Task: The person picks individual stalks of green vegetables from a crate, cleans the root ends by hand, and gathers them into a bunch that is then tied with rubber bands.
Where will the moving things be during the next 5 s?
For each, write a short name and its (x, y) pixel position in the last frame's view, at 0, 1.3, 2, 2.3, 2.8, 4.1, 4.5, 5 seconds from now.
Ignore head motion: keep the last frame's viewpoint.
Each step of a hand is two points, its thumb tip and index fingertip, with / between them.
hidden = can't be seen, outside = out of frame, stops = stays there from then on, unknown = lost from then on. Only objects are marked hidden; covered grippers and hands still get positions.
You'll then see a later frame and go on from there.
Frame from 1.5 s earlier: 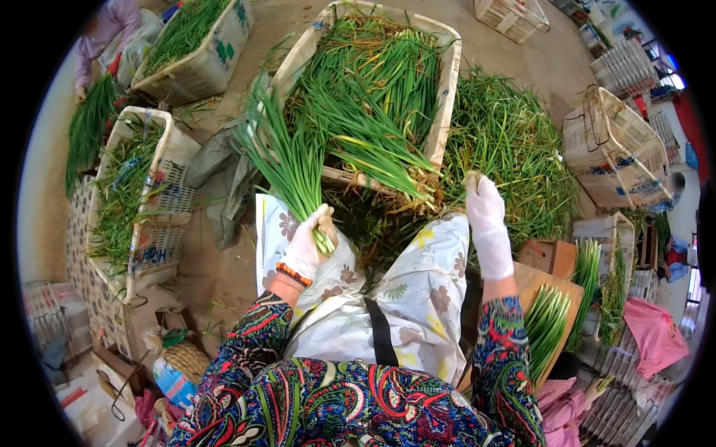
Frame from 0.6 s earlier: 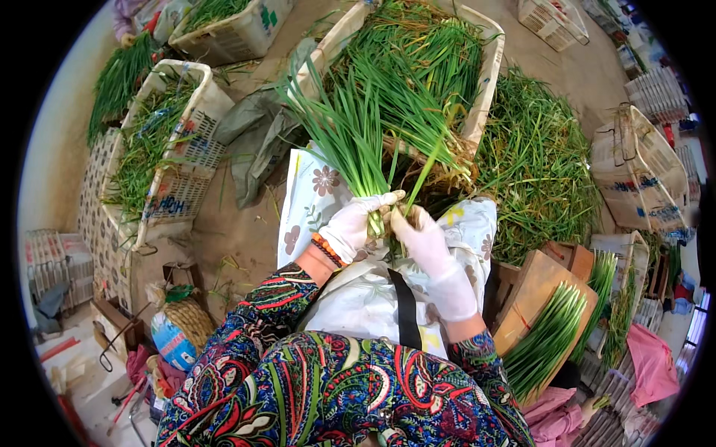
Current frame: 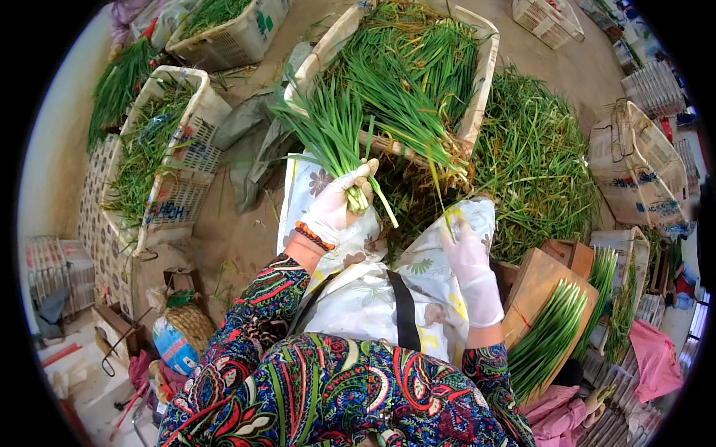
thick bunch of green stalks: (336, 143) (337, 116) (345, 150) (353, 155) (340, 145) (339, 142) (363, 150) (365, 145)
green stalk with yellowed leaf: hidden hidden (405, 181) (377, 178) (366, 180) hidden hidden hidden
green stalk with root: hidden hidden hidden hidden hidden (439, 106) (404, 183) (397, 170)
left hand: (359, 168)/(370, 160) (343, 160)/(354, 169) (377, 187)/(389, 187) (384, 195)/(393, 191) (370, 179)/(382, 176) (363, 182)/(372, 178) (395, 189)/(400, 189) (394, 187)/(405, 186)
right hand: (440, 231)/(447, 232) (415, 223)/(418, 224) (414, 226)/(412, 240) (394, 223)/(383, 239) (452, 236)/(439, 239) (482, 122)/(486, 132) (393, 235)/(392, 248) (409, 198)/(405, 210)

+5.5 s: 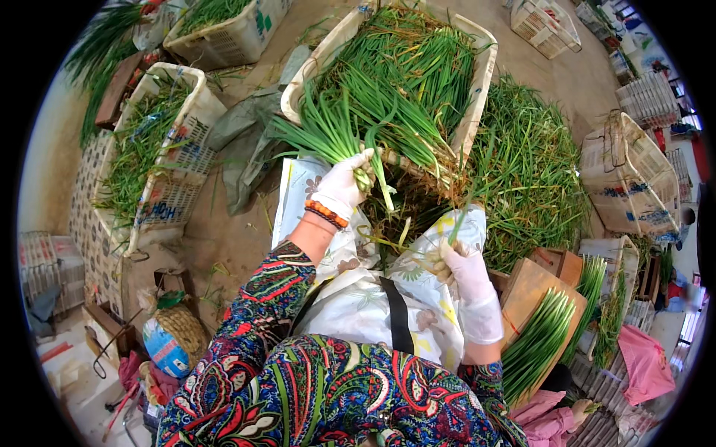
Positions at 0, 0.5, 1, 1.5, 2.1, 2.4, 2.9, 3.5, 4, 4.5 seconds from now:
thick bunch of green stalks: (333, 136) (349, 150) (344, 155) (343, 168) (314, 164) (335, 164) (327, 157) (282, 211) (442, 240) (570, 363)
green stalk with root: (375, 159) (374, 177) (370, 194) (370, 184) hidden hidden hidden hidden hidden hidden
left hand: (371, 152)/(377, 151) (378, 195)/(387, 189) (376, 194)/(383, 192) (365, 216)/(374, 212) (340, 216)/(345, 216) (353, 227)/(357, 220) (347, 200)/(356, 200) (232, 336)/(241, 306) (219, 316)/(247, 298) (514, 251)/(535, 234)
right hand: (446, 242)/(449, 247) (391, 213)/(380, 226) (412, 217)/(403, 229) (362, 232)/(367, 236) (398, 228)/(392, 241) (353, 174)/(360, 183) (413, 247)/(405, 248) (229, 284)/(189, 278) (339, 278)/(344, 258) (555, 387)/(567, 389)

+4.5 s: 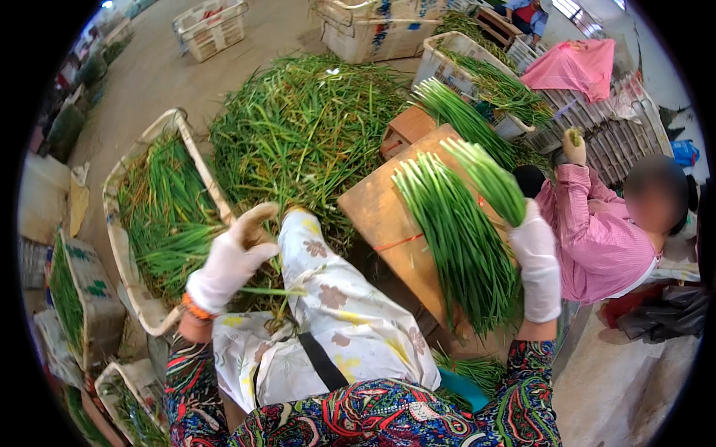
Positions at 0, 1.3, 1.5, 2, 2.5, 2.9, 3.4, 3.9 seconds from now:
thick bunch of green stalks: (498, 190) (464, 237) (439, 236) hidden hidden hidden hidden hidden
thin bunch of green stalks: hidden hidden hidden hidden (189, 275) (220, 310) (206, 311) (177, 320)
left hand: (282, 249)/(282, 212) (450, 217)/(473, 200) (394, 246)/(412, 213) (260, 317)/(250, 304) (228, 298)/(236, 292) (225, 312)/(233, 303) (205, 313)/(210, 304) (165, 314)/(167, 307)
right hand: (514, 222)/(530, 206) (474, 192)/(470, 182) (424, 177)/(419, 158) (268, 320)/(268, 316) (216, 273)/(221, 267) (270, 331)/(274, 325) (242, 331)/(251, 334) (283, 320)/(291, 321)

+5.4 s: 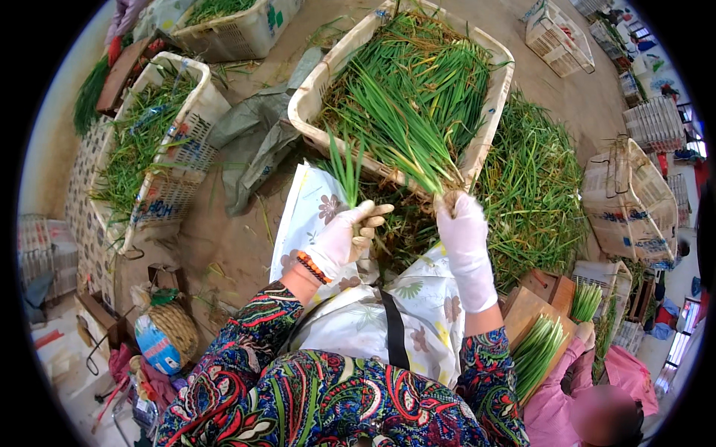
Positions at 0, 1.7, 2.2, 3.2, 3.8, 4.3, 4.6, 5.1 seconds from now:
thin bunch of green stalks: (350, 188) (335, 182) (360, 182) (314, 166) (363, 190) (337, 172) (351, 184) (362, 204)
green stalk with root: hidden (408, 142) (400, 200) (346, 191) hidden hidden hidden hidden
left hand: (369, 204)/(389, 210) (356, 189)/(379, 196) (390, 199)/(401, 206) (347, 177)/(360, 182) (373, 212)/(385, 224) (352, 196)/(374, 196) (367, 205)/(388, 209) (369, 216)/(386, 231)
right hand: (437, 202)/(449, 204) (423, 164)/(430, 169) (409, 246)/(401, 254) (428, 259)/(423, 262) (379, 249)/(387, 249) (446, 191)/(452, 195) (444, 195)/(453, 201) (382, 271)/(391, 271)

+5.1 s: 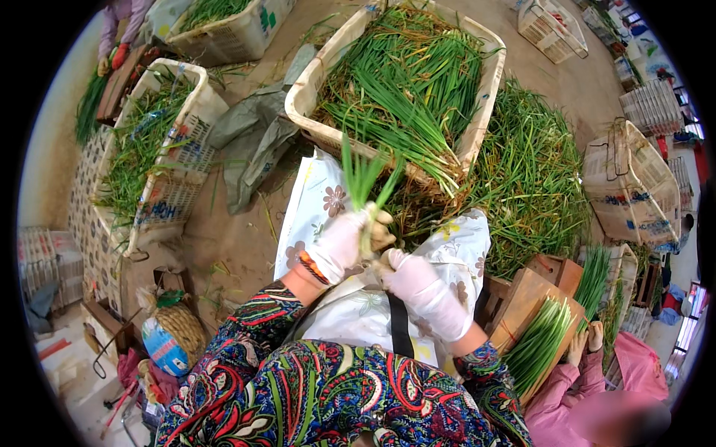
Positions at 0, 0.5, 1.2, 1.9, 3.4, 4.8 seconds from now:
thin bunch of green stalks: (360, 190) (311, 173) (326, 178) (364, 195) (350, 167) (348, 169)
green stalk with root: hidden (416, 125) (423, 133) (393, 204) (371, 201) (369, 198)
left hand: (367, 201)/(385, 216) (339, 174)/(360, 170) (345, 189)/(366, 186) (395, 217)/(397, 224) (373, 183)/(384, 190) (370, 188)/(383, 191)
right hand: (383, 257)/(393, 257) (458, 163)/(460, 163) (469, 157)/(469, 160) (396, 266)/(397, 276) (407, 246)/(405, 254) (405, 247)/(408, 245)

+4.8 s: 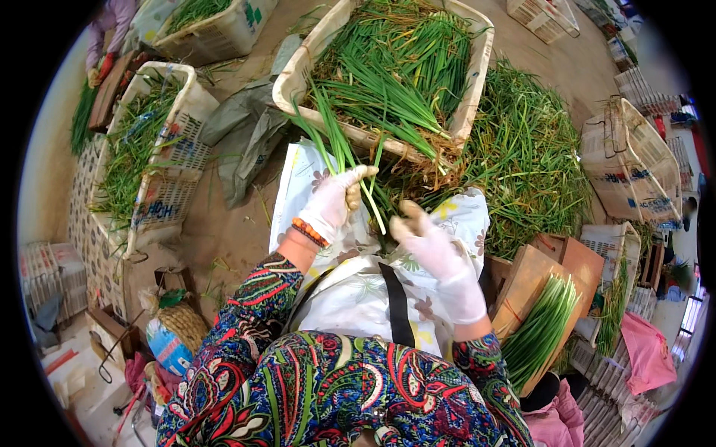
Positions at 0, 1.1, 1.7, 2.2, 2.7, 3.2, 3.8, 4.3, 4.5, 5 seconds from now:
thin bunch of green stalks: (339, 151) (343, 155) (334, 152) (342, 152) (339, 147) (333, 144) (300, 171) (210, 123) (242, 105) (301, 160)
green stalk with root: hidden (401, 159) (358, 183) (359, 192) (368, 184) (360, 180) hidden hidden hidden hidden
left hand: (362, 169)/(375, 172) (365, 177)/(380, 182) (356, 170)/(371, 174) (360, 175)/(373, 180) (360, 161)/(374, 166) (350, 167)/(365, 169) (310, 199)/(325, 213) (197, 168)/(233, 149) (262, 133)/(291, 118) (310, 186)/(333, 182)
right hand: (401, 227)/(404, 226) (416, 212)/(419, 221) (393, 207)/(388, 213) (372, 200)/(372, 203) (430, 218)/(418, 219) (376, 216)/(376, 222) (359, 222)/(363, 222) (406, 207)/(411, 201) (432, 168)/(437, 171) (437, 158)/(438, 166)

